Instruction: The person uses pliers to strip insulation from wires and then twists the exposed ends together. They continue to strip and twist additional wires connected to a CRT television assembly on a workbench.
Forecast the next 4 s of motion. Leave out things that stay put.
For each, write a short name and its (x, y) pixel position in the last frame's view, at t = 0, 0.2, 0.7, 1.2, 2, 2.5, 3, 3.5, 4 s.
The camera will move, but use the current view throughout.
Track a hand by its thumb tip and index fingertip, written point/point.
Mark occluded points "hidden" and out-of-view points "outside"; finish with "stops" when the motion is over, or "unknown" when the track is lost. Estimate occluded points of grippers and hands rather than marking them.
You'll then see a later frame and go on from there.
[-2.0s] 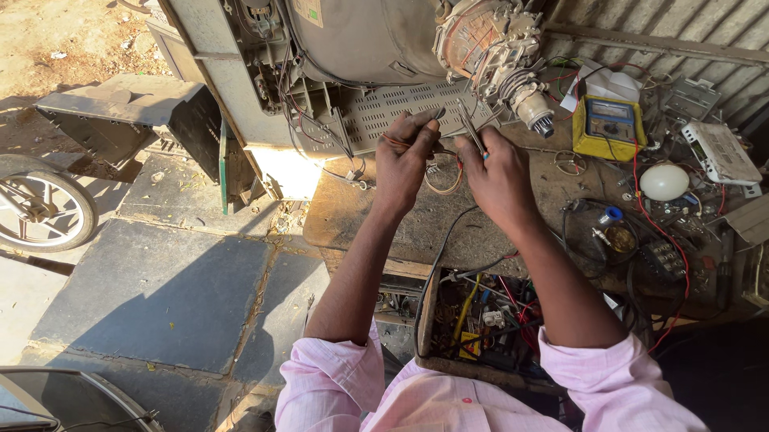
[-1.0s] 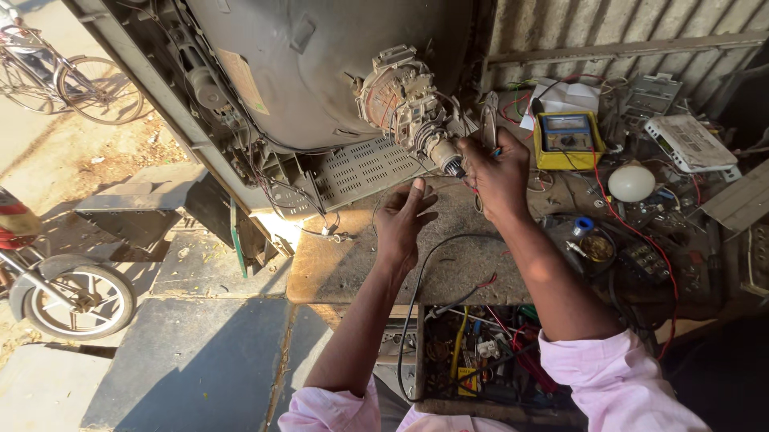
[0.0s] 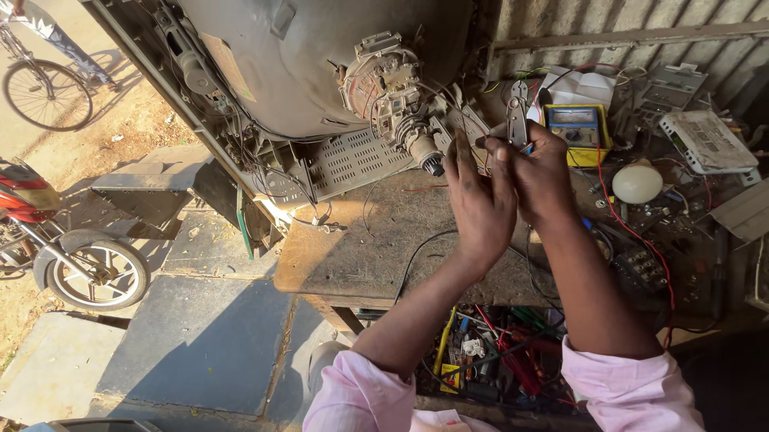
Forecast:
pliers with blue and red handles: (518, 124) (522, 129) (549, 174) (531, 149) (494, 81) (479, 81) (476, 83) stops
length of red and brown wires: (483, 162) (484, 140) (487, 163) (492, 164) (482, 164) stops
left hand: (501, 149)/(459, 130) (488, 126)/(480, 127) (477, 130)/(478, 128) (473, 129)/(459, 128) (465, 126)/(475, 129) (471, 124)/(482, 128) (470, 124)/(480, 127) (472, 125)/(481, 130) (469, 128)/(477, 124)
right hand: (492, 141)/(494, 135) (503, 144)/(499, 137) (545, 152)/(538, 157) (515, 162)/(517, 143) (508, 101)/(502, 65) (498, 81)/(489, 63) (498, 81)/(490, 68) (499, 80)/(490, 68) (504, 84)/(493, 76)

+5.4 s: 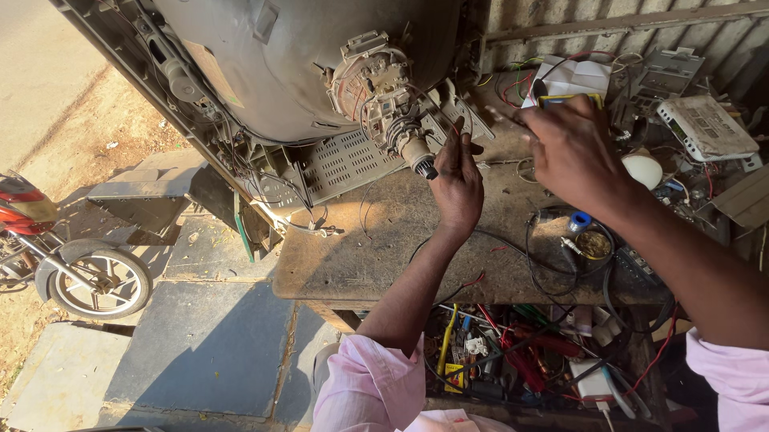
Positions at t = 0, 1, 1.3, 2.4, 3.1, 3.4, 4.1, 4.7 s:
pliers with blue and red handles: (514, 118) (487, 117) (487, 116) (572, 115) (590, 236) (729, 306) (700, 300) (680, 297)
length of red and brown wires: (478, 160) (476, 163) (477, 163) (513, 173) (588, 186) (525, 197) hidden hidden
short deflection yoke lead wires: (430, 103) (432, 106) (432, 106) (419, 100) hidden hidden hidden (379, 65)
left hand: (468, 142)/(460, 121) (469, 145)/(458, 125) (468, 145)/(458, 126) (515, 182)/(512, 163) (545, 205)/(550, 171) (439, 272)/(415, 208) (377, 110)/(367, 97) (367, 71)/(351, 49)
right hand: (531, 143)/(526, 121) (507, 130)/(494, 104) (511, 129)/(497, 107) (552, 135)/(558, 128) (553, 232)/(556, 208) (704, 281)/(703, 278) outside (681, 289)/(663, 279)

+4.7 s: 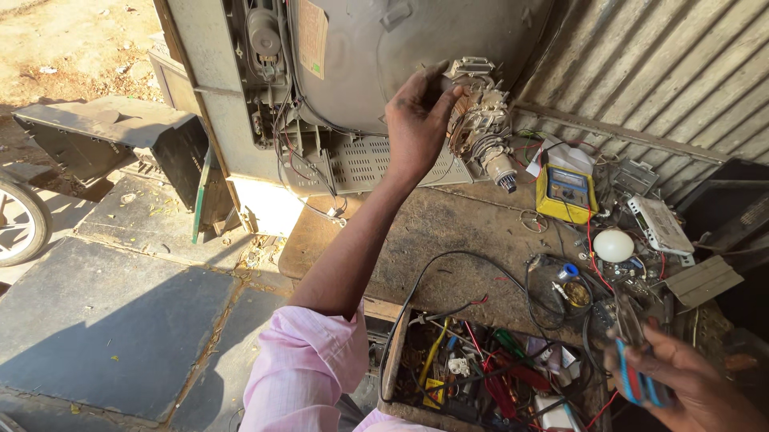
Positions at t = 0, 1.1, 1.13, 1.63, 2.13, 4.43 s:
pliers with blue and red handles: (633, 354) (506, 85) (507, 85) (500, 87) (495, 86) hidden
left hand: (455, 89)/(447, 66) (468, 83)/(476, 81) (469, 84)/(477, 81) (466, 87)/(474, 83) (466, 81)/(475, 81) (487, 100)/(471, 110)
right hand: (637, 347)/(620, 337) (529, 105)/(523, 76) (528, 105)/(522, 75) (530, 97)/(522, 80) (529, 100)/(523, 82) (519, 127)/(529, 130)

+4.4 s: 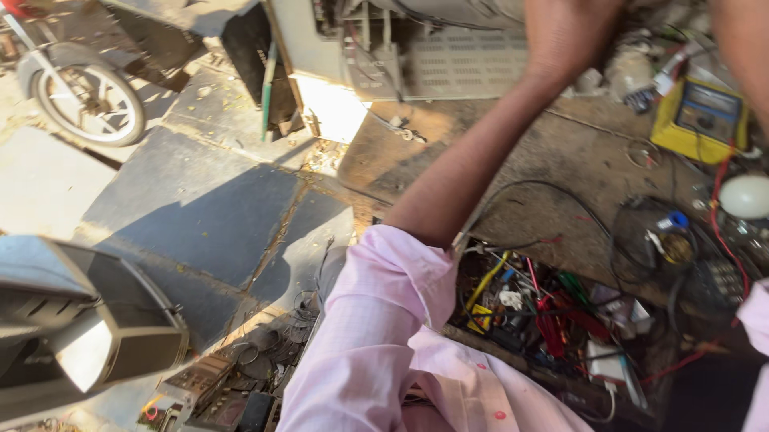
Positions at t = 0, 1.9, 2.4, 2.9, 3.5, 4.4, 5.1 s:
pliers with blue and red handles: hidden hidden hidden hidden (662, 266) (625, 294) (642, 275)
right hand: (668, 17)/(682, 23) (711, 31)/(734, 30) (674, 34)/(701, 30) (727, 63)/(749, 63) (676, 247)/(645, 249) (631, 285)/(609, 287) (629, 287)/(624, 266)

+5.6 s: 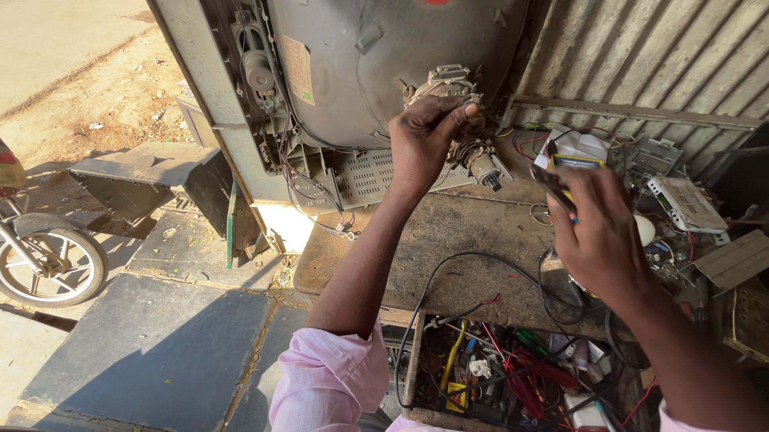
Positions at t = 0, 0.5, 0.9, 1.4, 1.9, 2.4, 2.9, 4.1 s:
pliers with blue and red handles: (558, 192) (504, 115) (499, 117) (504, 112) (517, 103) (524, 104) (575, 100) (568, 317)
short deflection yoke lead wires: (471, 103) (473, 101) (472, 101) (477, 97) (489, 85) (484, 87) hidden hidden
left hand: (468, 111)/(467, 103) (469, 114)/(471, 100) (474, 111)/(475, 100) (475, 108)/(474, 96) (491, 98)/(487, 86) (515, 116)/(482, 102) (497, 115)/(467, 111) (501, 103)/(498, 109)
right hand: (552, 207)/(555, 182) (516, 142)/(518, 100) (509, 141)/(514, 110) (521, 126)/(526, 114) (539, 127)/(543, 121) (549, 129)/(550, 125) (553, 90)/(556, 100) (563, 316)/(555, 309)

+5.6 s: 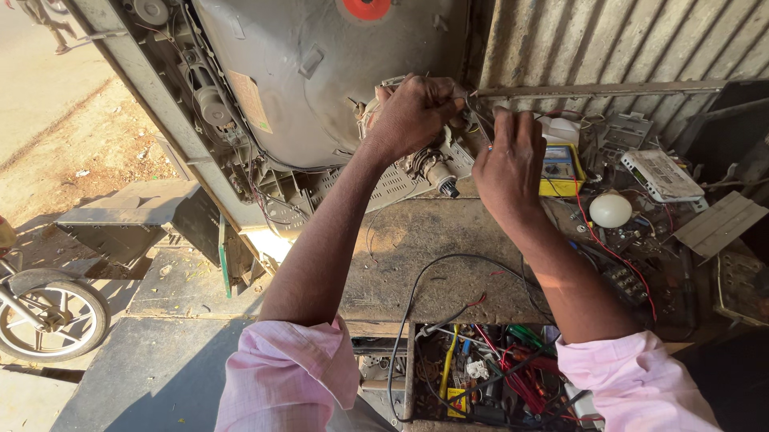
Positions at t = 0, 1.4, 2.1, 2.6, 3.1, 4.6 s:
pliers with blue and red handles: (483, 127) (490, 122) (507, 125) (517, 166) (526, 176) (459, 127)
short deflection yoke lead wires: (466, 98) (472, 98) hidden hidden hidden (445, 126)
left hand: (461, 100)/(454, 116) (477, 108)/(463, 105) (499, 109)/(481, 102) unknown
right hand: (492, 148)/(498, 117) (493, 140)/(505, 130) (509, 129)/(516, 128) (517, 116)/(516, 122) (522, 174)/(516, 173) (467, 156)/(474, 118)

